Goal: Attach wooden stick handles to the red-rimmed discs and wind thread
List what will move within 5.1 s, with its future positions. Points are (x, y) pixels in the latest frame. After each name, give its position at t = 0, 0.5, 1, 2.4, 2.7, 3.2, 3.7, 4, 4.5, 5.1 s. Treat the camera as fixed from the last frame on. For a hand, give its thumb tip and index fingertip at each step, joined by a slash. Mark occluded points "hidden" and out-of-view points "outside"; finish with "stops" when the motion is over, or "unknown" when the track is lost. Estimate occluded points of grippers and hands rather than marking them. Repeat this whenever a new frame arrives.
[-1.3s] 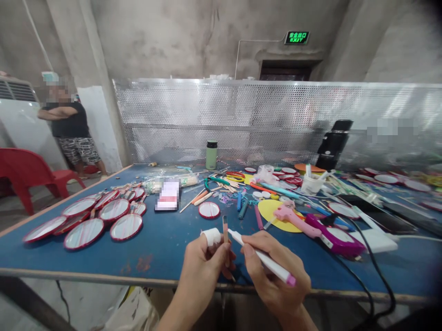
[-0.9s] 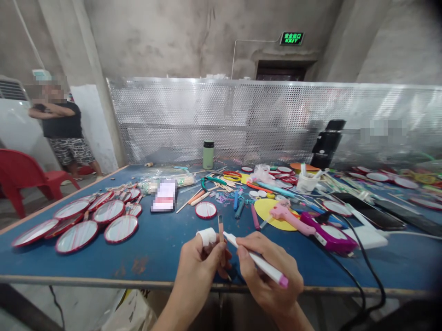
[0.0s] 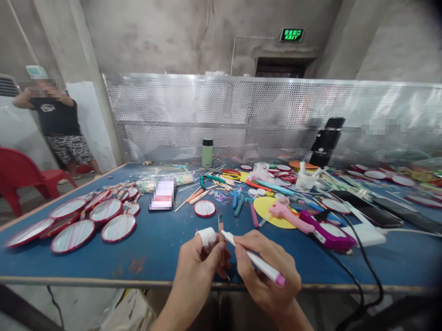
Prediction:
right hand: (241, 245)/(236, 245) (242, 245)/(238, 246) (242, 244)/(237, 244) (241, 244)/(237, 244) (239, 244)/(235, 244) (240, 246)/(235, 245) (243, 243)/(238, 242) (247, 246)/(240, 239) (271, 208)/(263, 207) (250, 206)/(249, 208)

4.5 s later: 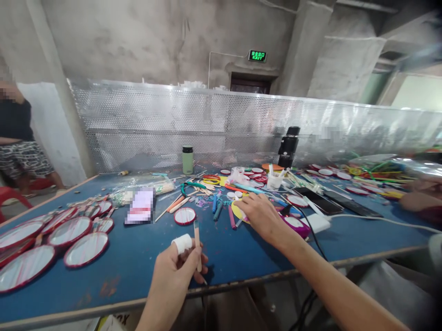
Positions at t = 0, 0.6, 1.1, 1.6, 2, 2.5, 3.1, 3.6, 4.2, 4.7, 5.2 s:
teal marker: (218, 211) (218, 211) (216, 213) (246, 207) (236, 228) (229, 245) (224, 251) stops
right hand: (244, 208)/(238, 208) (226, 208)/(227, 210) (220, 212)/(220, 215) (239, 206)/(234, 203) (231, 225)/(229, 226) (226, 240)/(220, 238) (219, 246)/(212, 244) (216, 247)/(210, 244) (218, 246)/(212, 243) stops

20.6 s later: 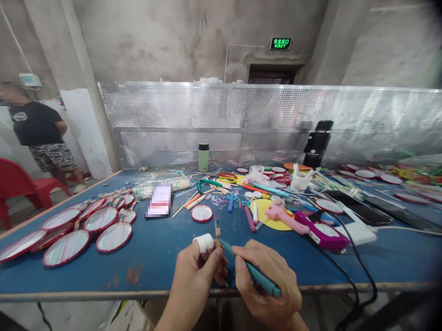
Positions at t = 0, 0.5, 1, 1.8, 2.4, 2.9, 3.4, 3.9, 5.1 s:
wooden craft stick: (218, 241) (218, 242) (220, 241) (220, 241) (220, 241) (159, 234) (147, 243) (218, 230) (228, 238)
teal marker: (249, 267) (254, 270) (251, 269) (251, 267) (252, 267) (204, 188) (178, 170) (263, 201) (268, 259)
left hand: (226, 246)/(224, 258) (229, 247)/(225, 259) (227, 247)/(223, 262) (229, 246)/(224, 263) (230, 246)/(225, 260) (167, 240)/(168, 239) (148, 247)/(155, 248) (219, 232)/(222, 241) (239, 241)/(234, 252)
right hand: (244, 257)/(236, 256) (246, 259)/(240, 257) (244, 259)/(237, 258) (244, 258)/(238, 256) (245, 256)/(238, 255) (199, 201)/(184, 197) (173, 179)/(164, 179) (252, 208)/(246, 185) (255, 247)/(248, 247)

